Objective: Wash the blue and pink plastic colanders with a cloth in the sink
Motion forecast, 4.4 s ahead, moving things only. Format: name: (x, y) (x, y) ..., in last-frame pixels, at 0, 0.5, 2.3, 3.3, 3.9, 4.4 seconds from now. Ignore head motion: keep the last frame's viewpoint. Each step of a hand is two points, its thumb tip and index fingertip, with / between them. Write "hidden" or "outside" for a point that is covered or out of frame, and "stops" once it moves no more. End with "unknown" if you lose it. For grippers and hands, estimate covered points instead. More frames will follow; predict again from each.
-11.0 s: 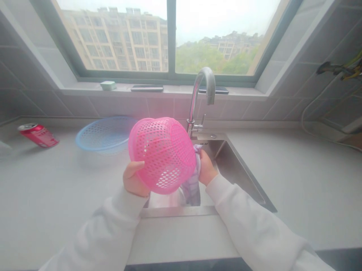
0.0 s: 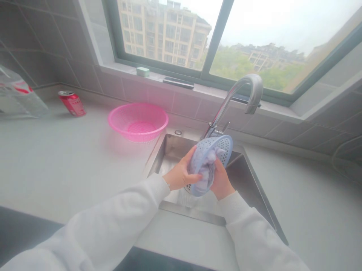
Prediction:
blue plastic colander: (209, 163) (209, 162) (215, 167) (208, 154) (215, 158) (211, 166)
lavender striped cloth: (206, 170) (197, 189) (209, 183) (189, 184) (194, 188) (191, 192)
left hand: (203, 175)/(195, 146) (200, 175)/(194, 145) (199, 193)/(199, 152) (195, 163)/(190, 142) (199, 170)/(196, 147) (200, 175)/(191, 148)
right hand: (204, 157)/(196, 153) (195, 167)/(189, 163) (223, 162)/(199, 158) (189, 163)/(186, 158) (194, 160)/(190, 155) (189, 168)/(186, 167)

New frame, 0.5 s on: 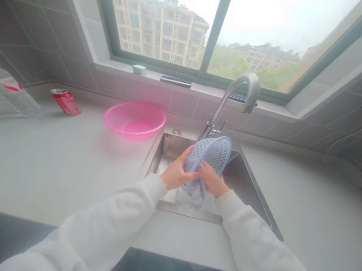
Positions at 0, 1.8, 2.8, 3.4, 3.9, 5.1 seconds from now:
blue plastic colander: (208, 162) (214, 167) (207, 154) (214, 158) (210, 166) (205, 169)
lavender striped cloth: (196, 189) (208, 182) (188, 184) (194, 188) (190, 192) (189, 187)
left hand: (199, 175)/(193, 145) (198, 192)/(198, 152) (194, 163)/(189, 142) (198, 170)/(195, 147) (199, 175)/(190, 148) (193, 160)/(192, 147)
right hand: (194, 167)/(188, 163) (222, 162)/(198, 158) (188, 163)/(184, 158) (193, 160)/(189, 155) (188, 168)/(185, 167) (183, 167)/(182, 161)

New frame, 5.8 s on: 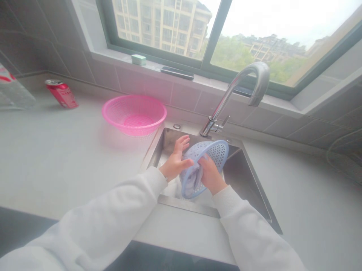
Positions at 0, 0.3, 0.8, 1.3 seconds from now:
blue plastic colander: (204, 166) (201, 164) (198, 165) (197, 159)
lavender striped cloth: (194, 177) (194, 182) (194, 189) (191, 189)
left hand: (195, 160)/(189, 136) (205, 181)/(201, 147) (192, 154)/(195, 141) (186, 148)/(187, 135)
right hand: (196, 155)/(193, 152) (210, 148)/(202, 147) (182, 174)/(180, 172) (182, 178)/(177, 173)

